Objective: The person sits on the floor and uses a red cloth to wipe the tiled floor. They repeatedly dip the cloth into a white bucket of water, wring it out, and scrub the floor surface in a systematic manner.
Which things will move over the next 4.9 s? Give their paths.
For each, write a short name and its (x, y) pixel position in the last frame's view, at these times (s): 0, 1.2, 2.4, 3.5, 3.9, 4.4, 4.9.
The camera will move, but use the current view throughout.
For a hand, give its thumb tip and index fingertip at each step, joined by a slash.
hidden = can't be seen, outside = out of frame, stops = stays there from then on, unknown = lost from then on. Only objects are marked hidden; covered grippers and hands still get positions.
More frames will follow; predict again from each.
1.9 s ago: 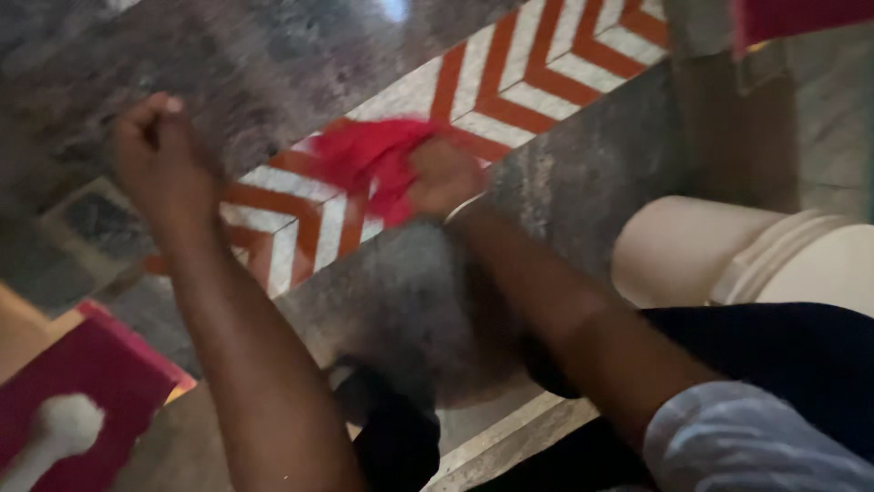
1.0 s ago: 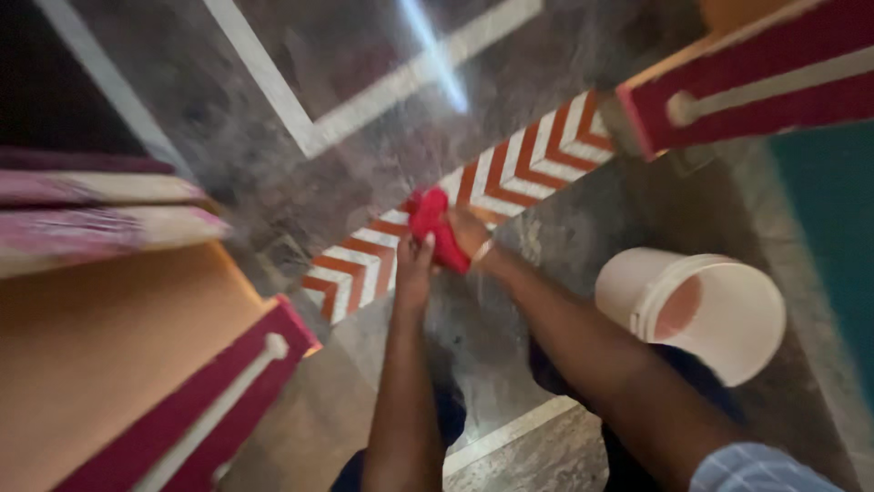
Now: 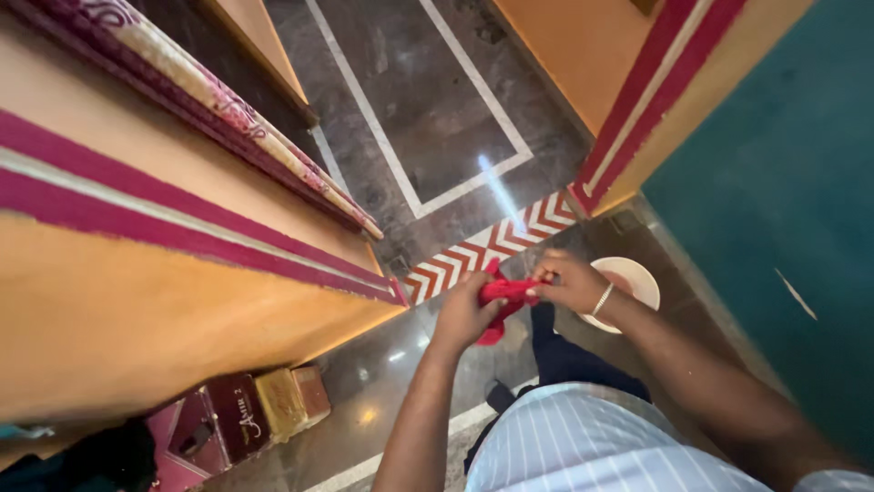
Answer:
red cloth: (504, 297) (732, 327) (713, 314) (838, 289) (735, 286) (599, 295) (592, 287)
left hand: (502, 305)/(493, 286) (691, 315)/(689, 315) (689, 295)/(678, 288) (740, 311)/(718, 305) (670, 328)/(662, 326) (621, 315)/(622, 316) (589, 295)/(592, 294)
right hand: (536, 297)/(538, 287) (768, 368)/(775, 355) (781, 299)/(769, 290) (847, 271)/(843, 261) (772, 286)/(763, 280) (624, 304)/(628, 298) (605, 312)/(601, 309)

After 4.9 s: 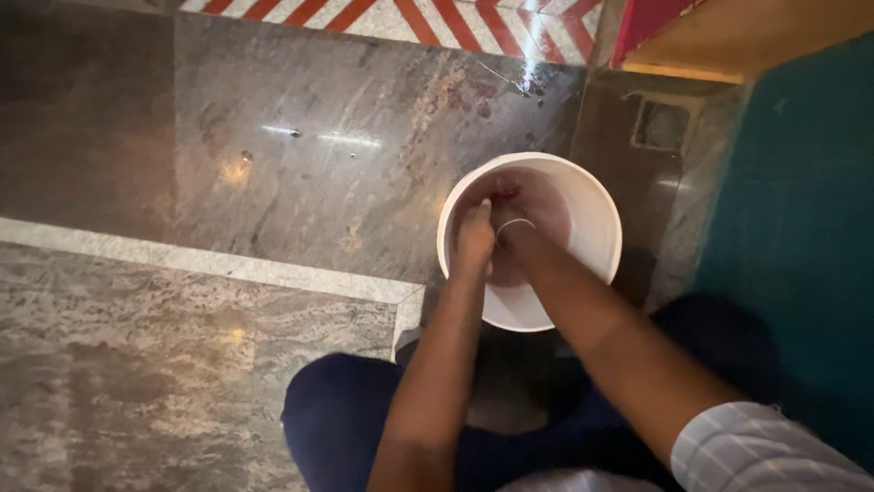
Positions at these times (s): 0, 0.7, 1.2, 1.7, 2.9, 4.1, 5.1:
red cloth: (504, 195) (510, 206) (509, 277) (556, 234) (518, 222) (506, 218) (562, 248)
left hand: (484, 204)/(492, 206) (497, 169)/(504, 173) (492, 181)/(525, 195) (534, 250)/(511, 226) (523, 216)/(522, 209) (472, 212)/(471, 220) (516, 251)/(549, 223)
right hand: (493, 244)/(491, 236) (489, 263)/(497, 257) (522, 260)/(523, 265) (607, 210)/(595, 203) (500, 257)/(490, 213) (537, 230)/(520, 202) (568, 248)/(555, 265)

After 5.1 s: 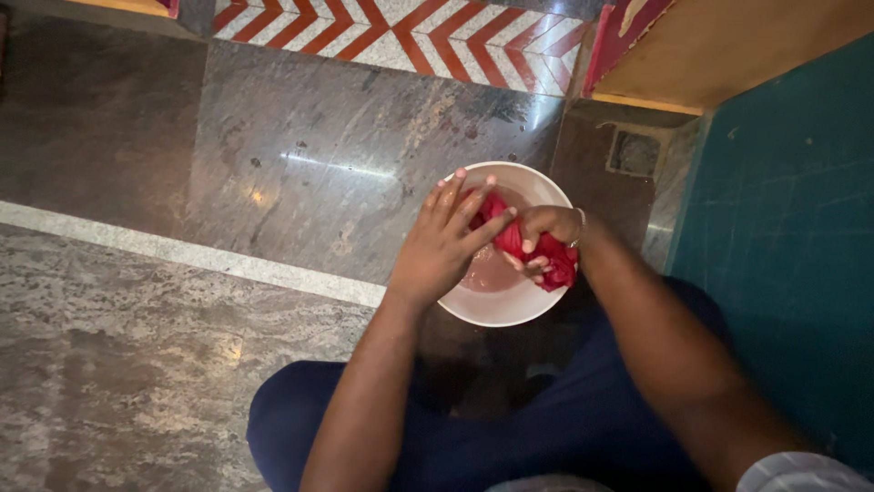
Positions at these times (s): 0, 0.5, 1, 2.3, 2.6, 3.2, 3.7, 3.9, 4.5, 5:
red cloth: (522, 243) (502, 252) (482, 236) (518, 249) (517, 246) (514, 238) (513, 234) (513, 232) (512, 226) (510, 212)
left hand: (476, 241)/(505, 213) (485, 257)/(489, 231) (493, 248)/(489, 252) (525, 251)/(526, 226) (519, 221)/(529, 201) (486, 211)/(491, 197) (493, 230)/(514, 243) (492, 227)/(507, 237) (486, 234)/(494, 209) (489, 196)/(462, 177)
right hand: (531, 247)/(519, 263) (506, 270)/(497, 251) (488, 224)/(478, 202) (495, 205)/(478, 205) (520, 201)/(516, 198) (530, 217)/(527, 205) (471, 275)/(478, 293) (474, 264)/(480, 281) (525, 197)/(513, 203) (498, 226)/(485, 200)

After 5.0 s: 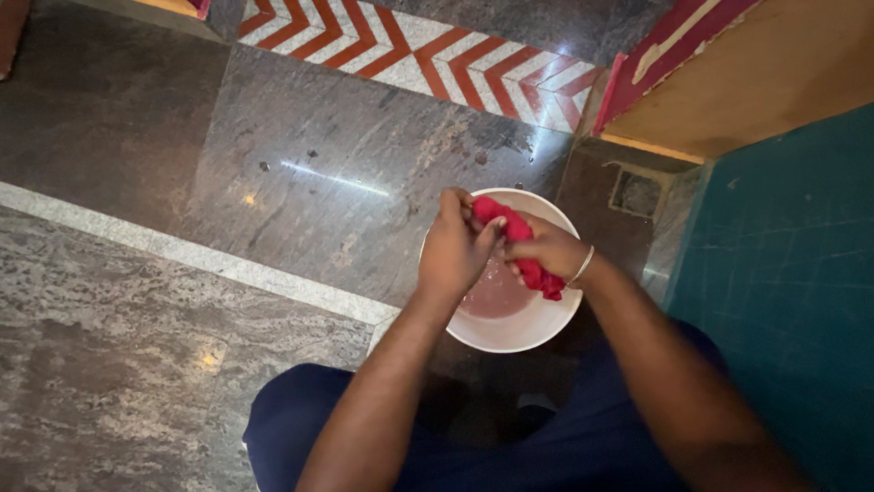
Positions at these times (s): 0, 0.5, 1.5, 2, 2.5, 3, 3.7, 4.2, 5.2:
red cloth: (519, 242) (537, 269) (512, 272) (520, 254) (525, 230) (542, 247) (525, 302) (527, 286) (519, 287)
left hand: (501, 225)/(477, 204) (497, 273)/(528, 251) (526, 303)/(517, 309) (520, 281)/(519, 289) (487, 255)/(484, 222) (487, 269)/(503, 235) (523, 277)/(520, 271) (500, 265)/(500, 263) (537, 312)/(521, 313)
right hand: (505, 254)/(494, 228) (537, 289)/(527, 296) (516, 254)/(511, 246) (517, 249)/(519, 230) (525, 249)/(521, 258) (556, 238)/(534, 277) (548, 297)/(550, 363) (534, 323)/(530, 296) (515, 269)/(522, 251)

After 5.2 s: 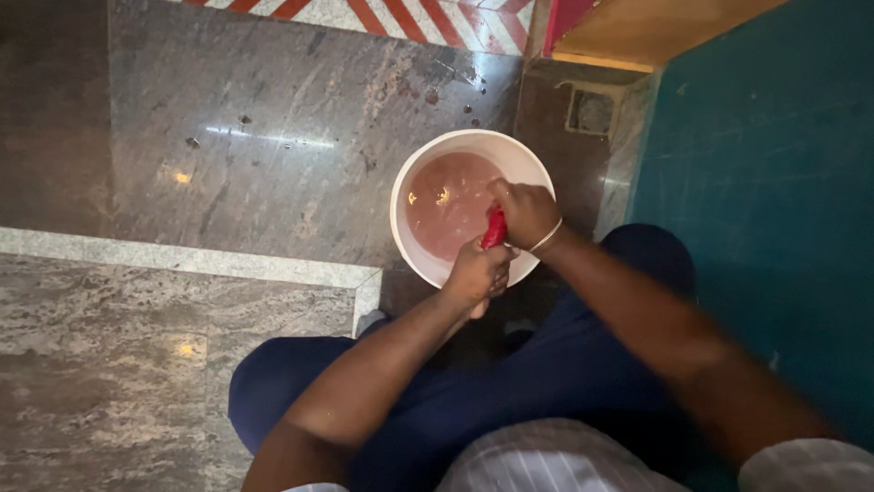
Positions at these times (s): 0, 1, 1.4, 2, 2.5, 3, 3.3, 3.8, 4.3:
red cloth: (494, 228) (484, 207) (481, 204) (488, 209) hidden hidden hidden hidden hidden
left hand: (516, 250)/(501, 253) (482, 219)/(471, 194) (463, 225)/(456, 205) (477, 219)/(471, 217) unknown
right hand: (488, 211)/(492, 192) (495, 209)/(512, 180) (493, 214)/(497, 189) (497, 229)/(503, 222) unknown

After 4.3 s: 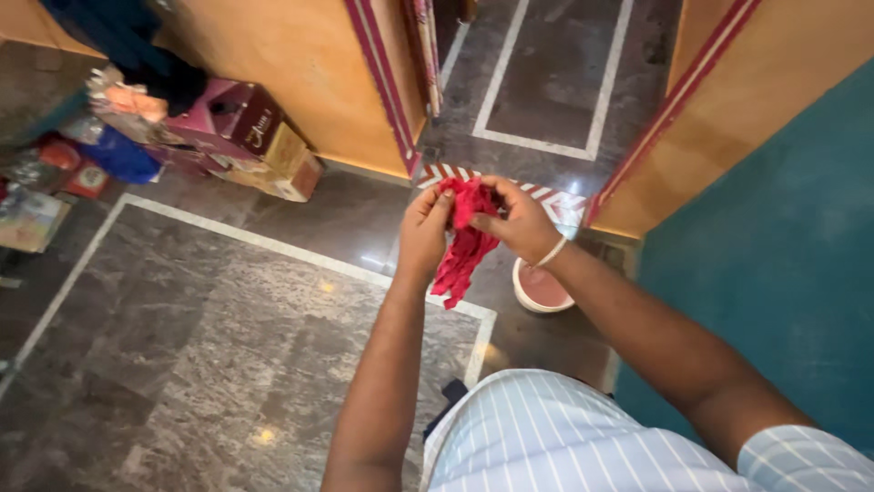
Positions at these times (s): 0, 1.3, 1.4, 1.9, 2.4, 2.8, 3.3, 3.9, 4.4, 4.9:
red cloth: (467, 232) outside (469, 11) (491, 37) (497, 7) outside outside outside outside outside
left hand: (445, 192)/(456, 188) outside (416, 23)/(422, 37) (440, 17)/(449, 24) outside outside outside outside outside outside
right hand: (480, 208)/(475, 187) outside outside (553, 17)/(559, 5) (545, 7)/(545, 14) outside outside outside outside outside

